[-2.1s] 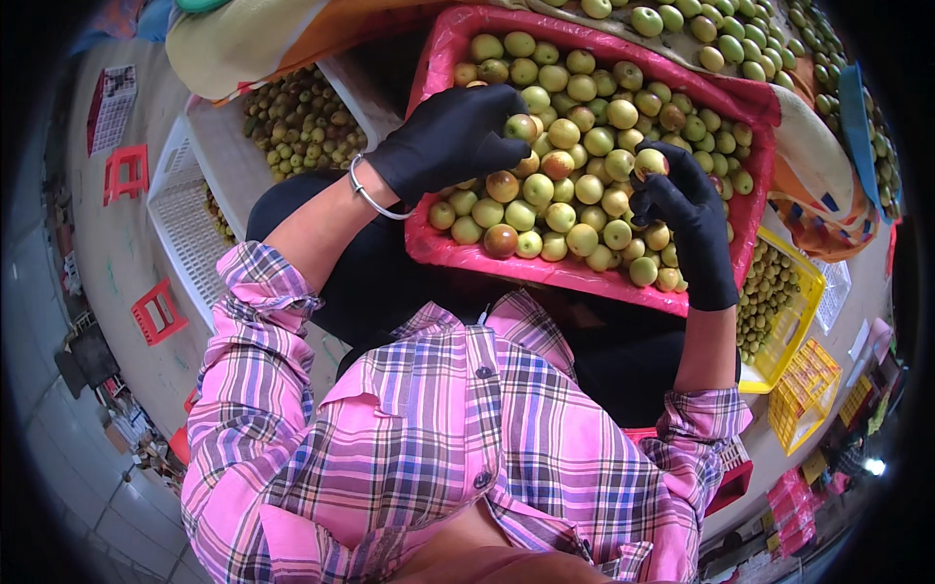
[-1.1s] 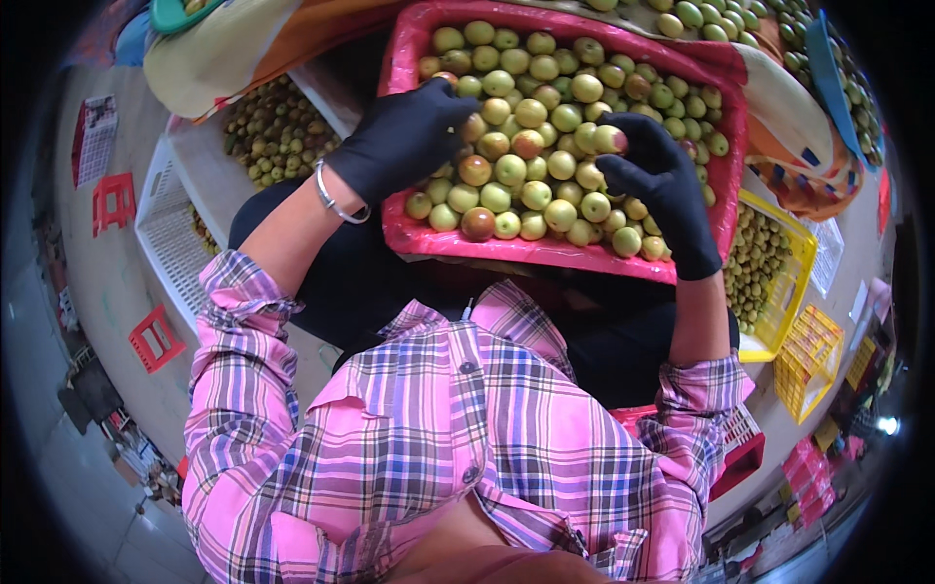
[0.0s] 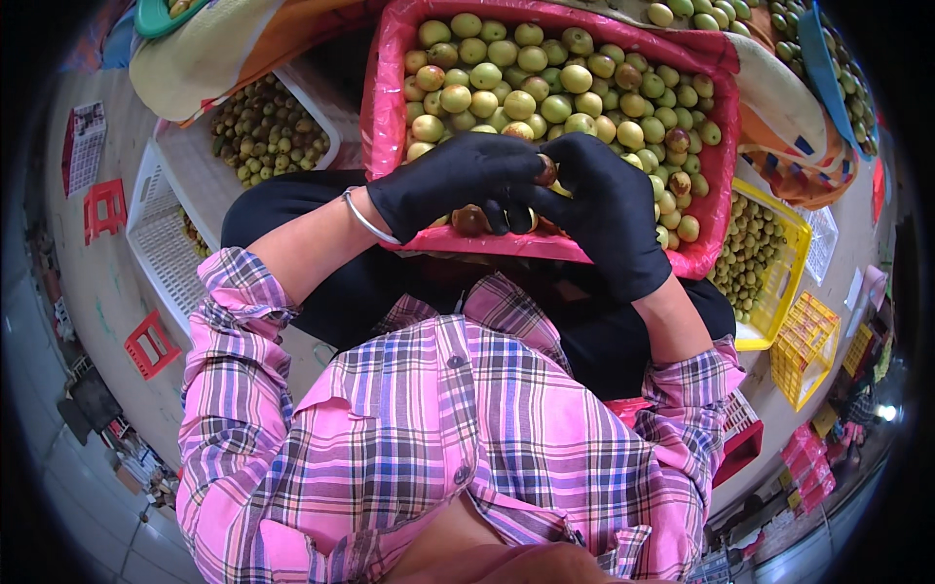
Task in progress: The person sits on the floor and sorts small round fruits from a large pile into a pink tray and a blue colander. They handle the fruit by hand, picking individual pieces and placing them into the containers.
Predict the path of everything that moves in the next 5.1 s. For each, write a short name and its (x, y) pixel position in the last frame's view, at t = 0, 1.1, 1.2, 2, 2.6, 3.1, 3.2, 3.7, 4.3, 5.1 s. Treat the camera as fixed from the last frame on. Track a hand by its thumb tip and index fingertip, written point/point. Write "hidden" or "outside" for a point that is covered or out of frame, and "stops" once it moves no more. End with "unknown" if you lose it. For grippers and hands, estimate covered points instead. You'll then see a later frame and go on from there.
left hand: (545, 166)/(547, 183) (230, 176)/(222, 157) (228, 173)/(223, 160) (621, 28)/(653, 17) outside (549, 6)/outside (552, 3)/outside outside outside outside
right hand: (525, 190)/(548, 159) (741, 120)/(745, 104) (746, 123)/(749, 109) outside unknown

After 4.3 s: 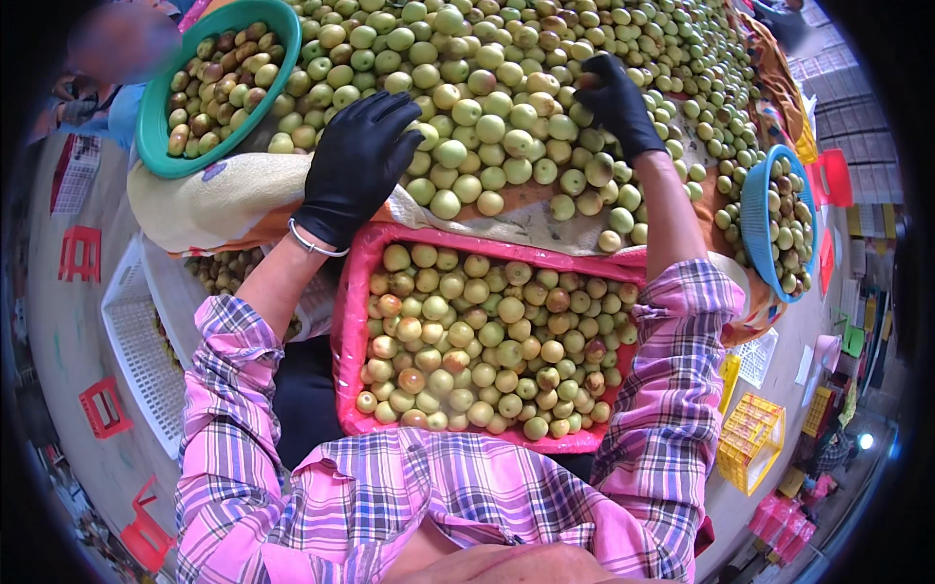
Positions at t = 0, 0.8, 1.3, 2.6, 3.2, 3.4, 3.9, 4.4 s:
red-brown jujube: hidden (661, 247) (618, 324) (599, 353) (611, 359) (606, 365) (609, 377) hidden
pale yellow-green jujube: hidden (636, 242) (599, 317) hidden hidden hidden hidden hidden
left hand: (419, 138)/(420, 105) (501, 92)/(505, 83) (502, 98)/(515, 82) (493, 350)/(514, 335) (518, 340)/(540, 333) (512, 328)/(545, 321) (508, 326)/(539, 308) (447, 284)/(471, 252)
right hand: (577, 90)/(581, 71) (629, 252)/(637, 231) (595, 328)/(609, 311) (593, 365)/(602, 335) (601, 377)/(625, 341) (602, 387)/(617, 346) (605, 395)/(615, 364) (590, 396)/(594, 389)

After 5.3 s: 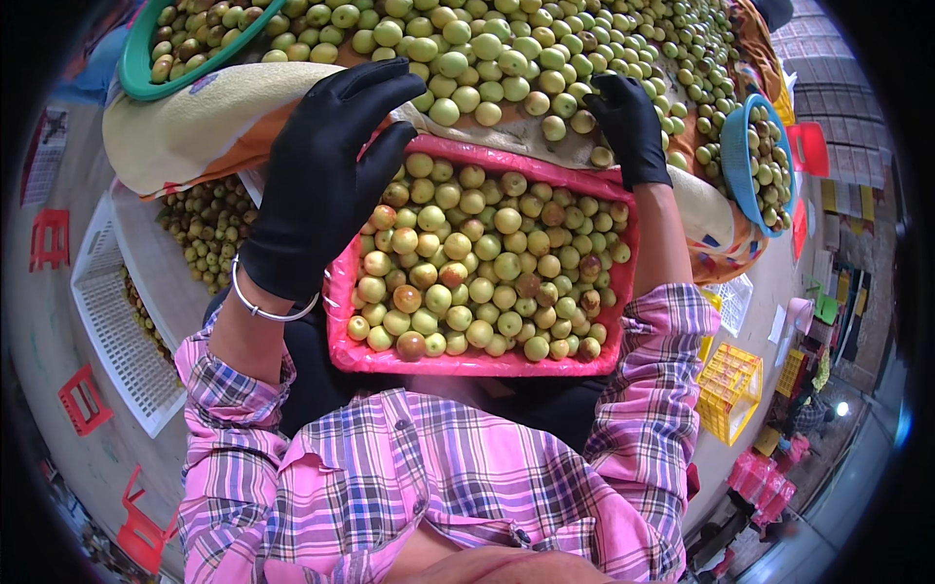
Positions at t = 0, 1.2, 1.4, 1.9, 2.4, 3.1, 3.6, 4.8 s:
blue plastic colander: (760, 164) (760, 164) (760, 164) (760, 164) (760, 164) (760, 164) (759, 161) (451, 393)
left hand: (398, 130)/(419, 78) (433, 157)/(460, 114) (440, 163)/(468, 121) (427, 168)/(453, 126) (439, 181)/(472, 140) (437, 190)/(467, 146) (463, 208)/(490, 170) (380, 184)/(457, 157)
right hand: (591, 97)/(598, 78) (617, 274)/(634, 248) (607, 286)/(623, 261) (662, 281)/(674, 265) (614, 288)/(609, 274) (744, 199)/(729, 182) (714, 149)/(722, 148) (560, 440)/(542, 407)

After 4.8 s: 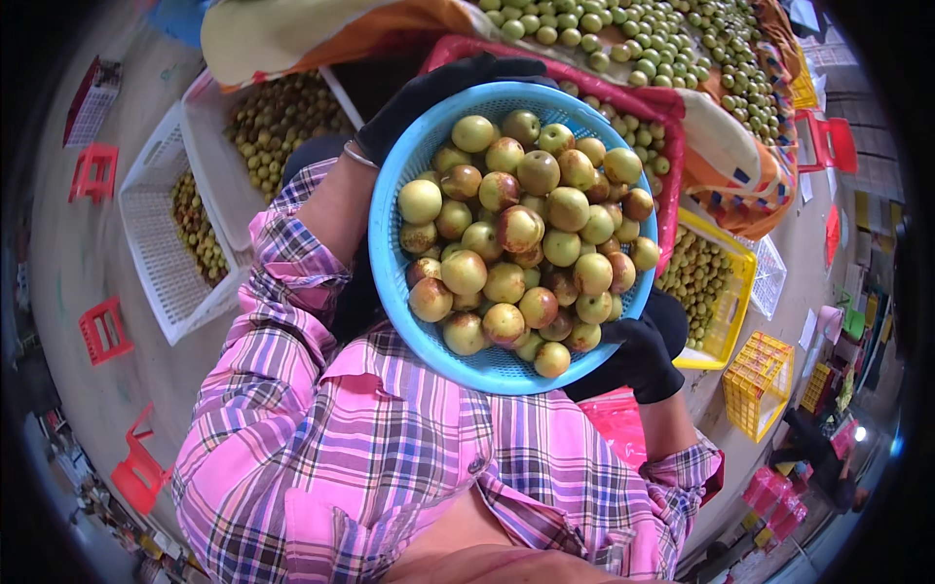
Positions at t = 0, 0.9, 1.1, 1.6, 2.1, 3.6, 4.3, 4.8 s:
blue plastic colander: (514, 238) (475, 277) (477, 277) (516, 293) (516, 293) (539, 305) stops
left hand: (482, 31)/(526, 38) (428, 133)/(469, 124) (431, 138)/(472, 128) (453, 166)/(493, 155) (472, 221)/(491, 161) (446, 173)/(476, 154) (449, 175)/(483, 163) (463, 178)/(496, 170)
right hand: (610, 325)/(592, 296) (628, 264)/(602, 226) (639, 244)/(608, 205) (662, 232)/(629, 197) (649, 247)/(626, 210) (644, 238)/(613, 211) (591, 198)/(586, 174) (559, 197)/(564, 168)

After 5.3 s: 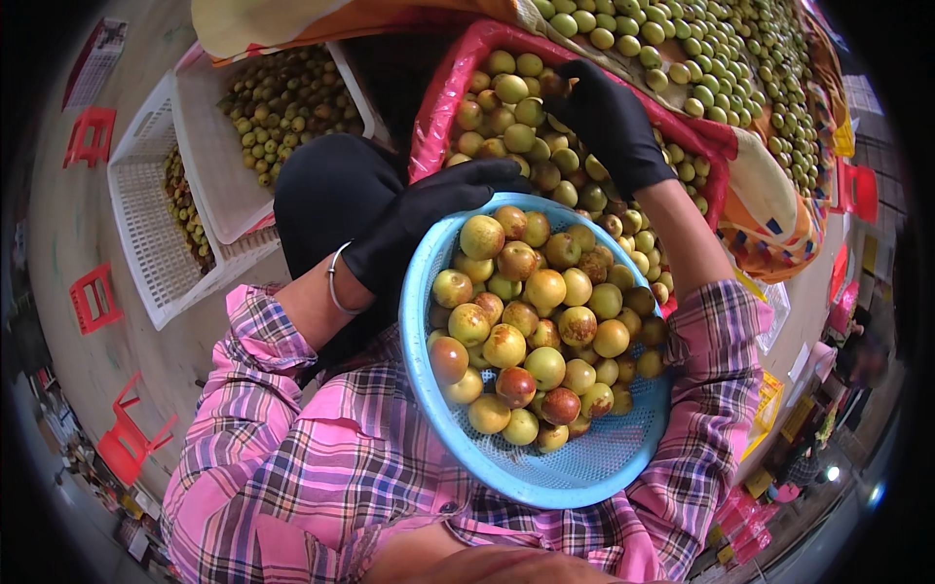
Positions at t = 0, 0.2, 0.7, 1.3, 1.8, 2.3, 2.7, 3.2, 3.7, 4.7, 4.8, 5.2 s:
right hand: (545, 95)/(557, 77) (530, 65)/(524, 42) (636, 197)/(641, 157) (568, 93)/(572, 74) (548, 80)/(549, 62) (571, 59)/(561, 47) (534, 48)/(528, 38) (592, 41)/(583, 24) (586, 124)/(595, 100) (511, 72)/(505, 51) (550, 69)/(549, 42) (661, 149)/(671, 125)

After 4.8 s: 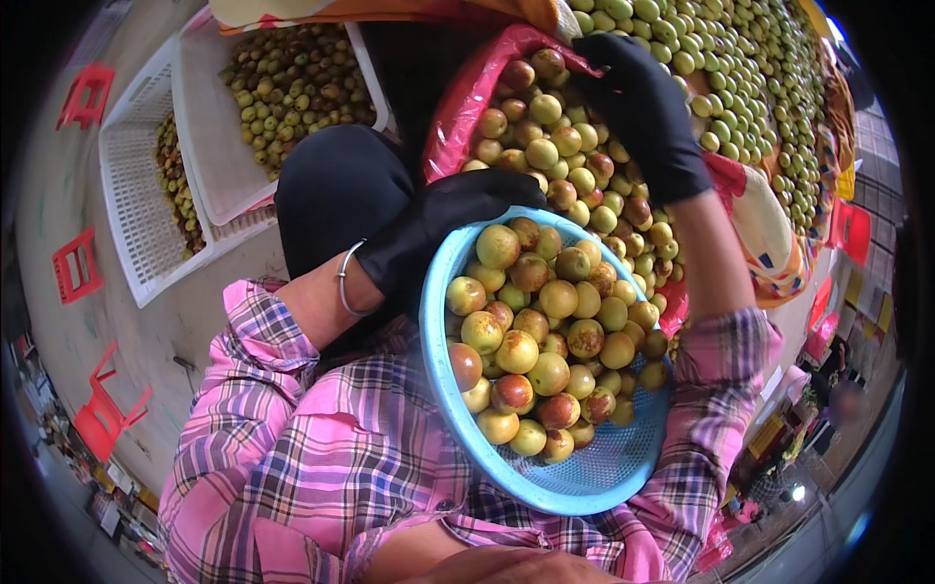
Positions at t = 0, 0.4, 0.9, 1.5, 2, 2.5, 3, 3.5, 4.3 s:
left hand: (506, 204)/(540, 194) (504, 205)/(543, 193) (505, 208)/(540, 193) (509, 213)/(554, 209) (505, 215)/(552, 200) (499, 201)/(539, 191) (498, 210)/(541, 191) (506, 227)/(553, 200) (503, 221)/(548, 197)
right hand: (579, 84)/(582, 56) (670, 175)/(684, 152) (653, 142)/(670, 138) (661, 201)/(679, 175) (679, 172)/(686, 163) (660, 205)/(681, 190) (710, 202)/(709, 173) (686, 177)/(702, 163) (680, 239)/(689, 219)

